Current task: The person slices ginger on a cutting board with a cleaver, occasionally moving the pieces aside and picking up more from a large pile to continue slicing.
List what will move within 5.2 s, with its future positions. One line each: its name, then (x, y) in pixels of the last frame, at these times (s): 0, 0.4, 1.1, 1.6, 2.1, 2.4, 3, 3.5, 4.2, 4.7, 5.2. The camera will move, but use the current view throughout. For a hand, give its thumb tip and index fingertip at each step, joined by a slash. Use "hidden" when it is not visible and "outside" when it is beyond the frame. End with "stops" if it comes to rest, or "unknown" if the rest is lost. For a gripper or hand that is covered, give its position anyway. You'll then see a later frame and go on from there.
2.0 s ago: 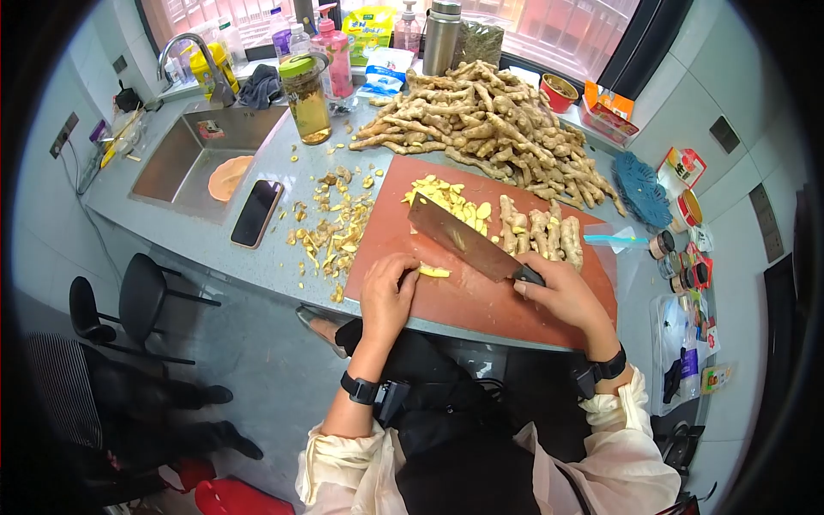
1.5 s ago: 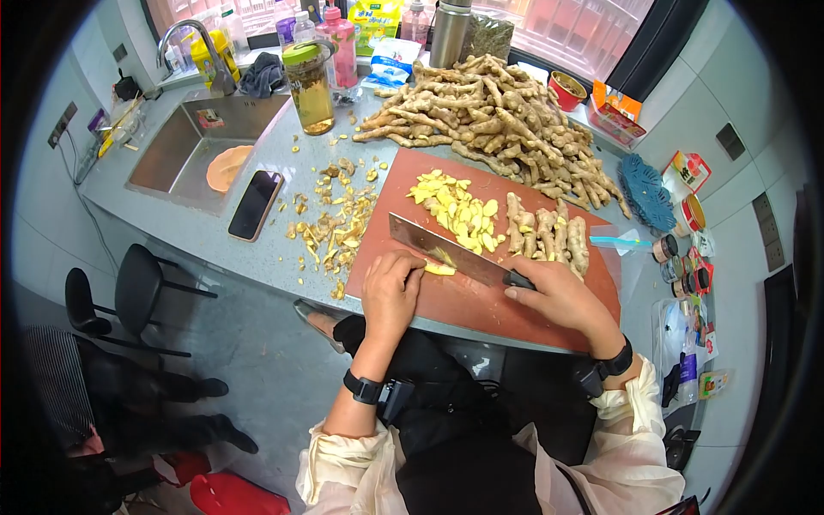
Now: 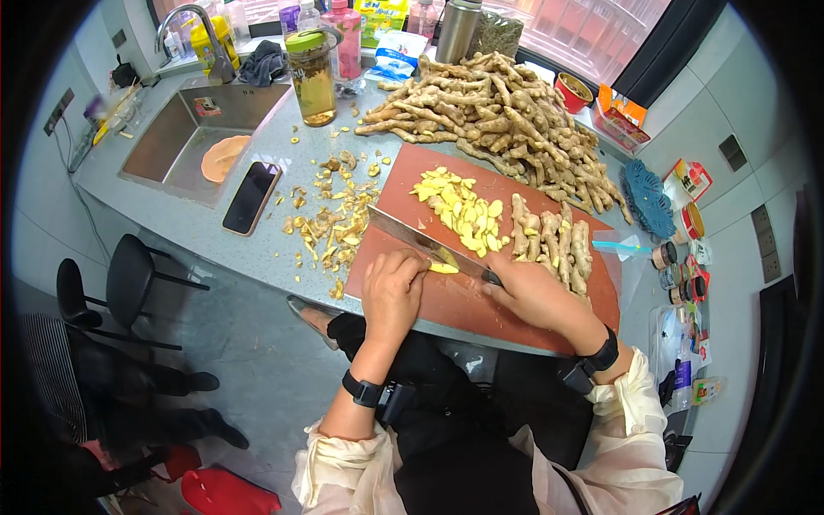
steel cleaver with black handle: (434, 248) (447, 246) (442, 240) (456, 255) (451, 247) (456, 251) (453, 255) (447, 255) (458, 262) (442, 258) (431, 241)
right hand: (485, 291)/(497, 273) (497, 291)/(499, 267) (483, 287)/(489, 265) (501, 299)/(510, 279) (496, 293)/(504, 273) (497, 297)/(506, 276) (499, 301)/(510, 279) (492, 301)/(502, 279) (507, 309)/(517, 287) (487, 304)/(501, 285) (476, 287)/(487, 268)

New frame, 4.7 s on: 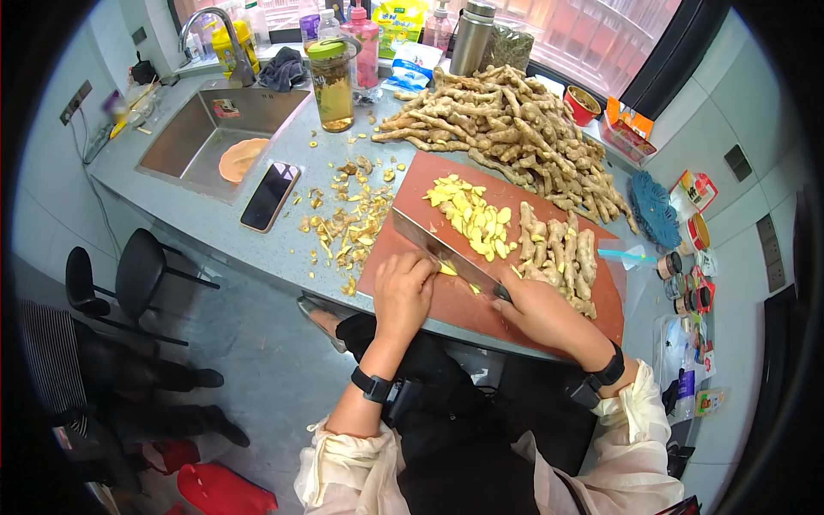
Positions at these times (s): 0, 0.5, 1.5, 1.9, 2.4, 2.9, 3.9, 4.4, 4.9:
steel cleaver with black handle: (452, 259) (442, 243) (455, 257) (441, 254) (433, 246) (454, 242) (436, 249) (418, 236) (460, 241)
right hand: (494, 305)/(508, 287) (483, 288)/(495, 270) (500, 304)/(508, 282) (484, 299)/(495, 279) (476, 294)/(485, 275) (494, 291)/(505, 272) (477, 299)/(486, 275) (456, 285)/(467, 266) (502, 294)/(506, 271)

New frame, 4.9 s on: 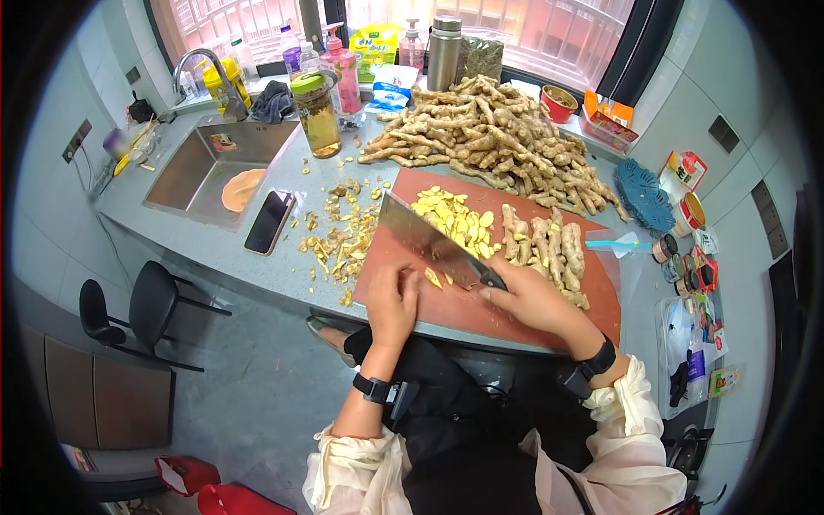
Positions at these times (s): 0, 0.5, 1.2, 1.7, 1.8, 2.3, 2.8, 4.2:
steel cleaver with black handle: (439, 246) (462, 224) (572, 226) (606, 257) (606, 256) (603, 254) (580, 241) (427, 263)
knobby unpeeled ginger piece: (511, 218) (511, 218) (511, 218) (509, 220) (509, 221) (473, 241) (423, 283) (429, 280)
left hand: (413, 275)/(407, 269) (393, 272)/(383, 274) (417, 269)/(410, 261) (505, 235)/(514, 215) (509, 234)/(519, 214) (487, 252)/(478, 230) (438, 293)/(421, 276) (428, 291)/(422, 284)
right hand: (483, 291)/(486, 270) (499, 271)/(498, 251) (573, 292)/(573, 272) (590, 301)/(592, 294) (589, 301)/(591, 295) (587, 300)/(590, 288) (580, 296)/(577, 280) (470, 304)/(476, 284)

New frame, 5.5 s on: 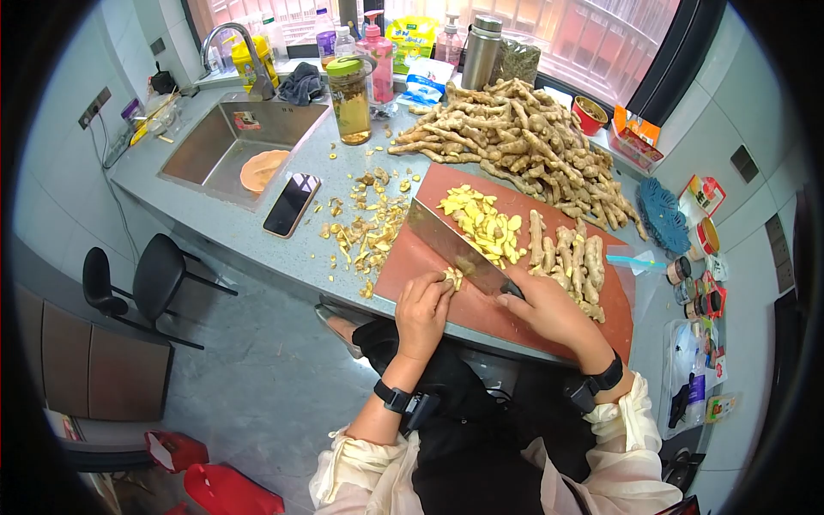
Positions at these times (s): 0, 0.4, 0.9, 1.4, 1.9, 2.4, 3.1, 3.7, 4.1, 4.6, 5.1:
steel cleaver with black handle: (465, 254) (461, 258) (451, 254) (459, 260) (446, 253) (458, 260) (441, 247) (458, 257) (436, 247) (450, 255) (456, 264)
right hand: (500, 302)/(501, 274) (504, 307)/(506, 279) (490, 300)/(494, 276) (504, 309)/(502, 276) (487, 301)/(499, 284) (498, 309)/(506, 289) (476, 294)/(484, 278) (498, 306)/(500, 280) (474, 297)/(484, 276) (487, 303)/(497, 285) (492, 313)/(504, 297)

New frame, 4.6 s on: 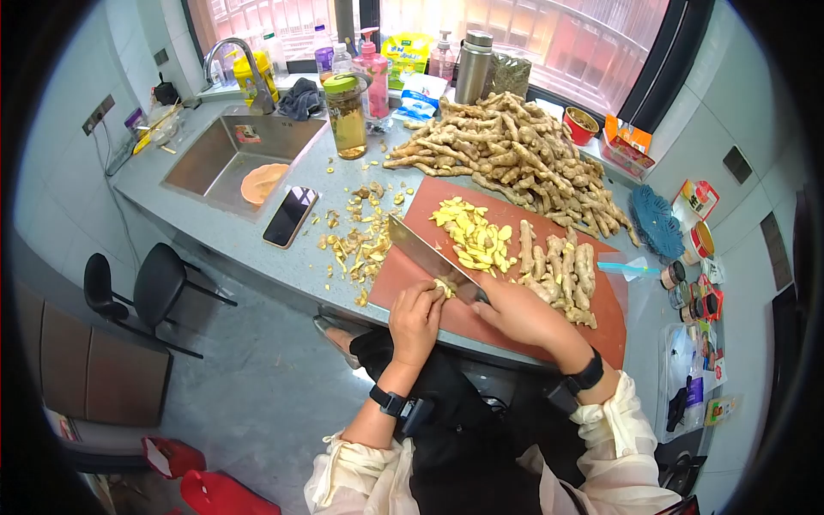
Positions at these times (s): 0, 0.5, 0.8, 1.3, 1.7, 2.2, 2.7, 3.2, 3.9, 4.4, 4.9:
steel cleaver with black handle: (440, 264) (446, 272) (432, 261) (448, 266) (447, 268) (433, 265) (422, 254) (499, 227) (510, 274) stops
right hand: (476, 310)/(486, 292) (481, 319)/(494, 304) (466, 307)/(478, 291) (488, 313)/(490, 288) (487, 316)/(495, 294) (472, 312)/(480, 287) (455, 299)/(466, 282) (519, 288)/(516, 274) (515, 328)/(518, 305) (519, 328)/(529, 298) (516, 327)/(516, 311)

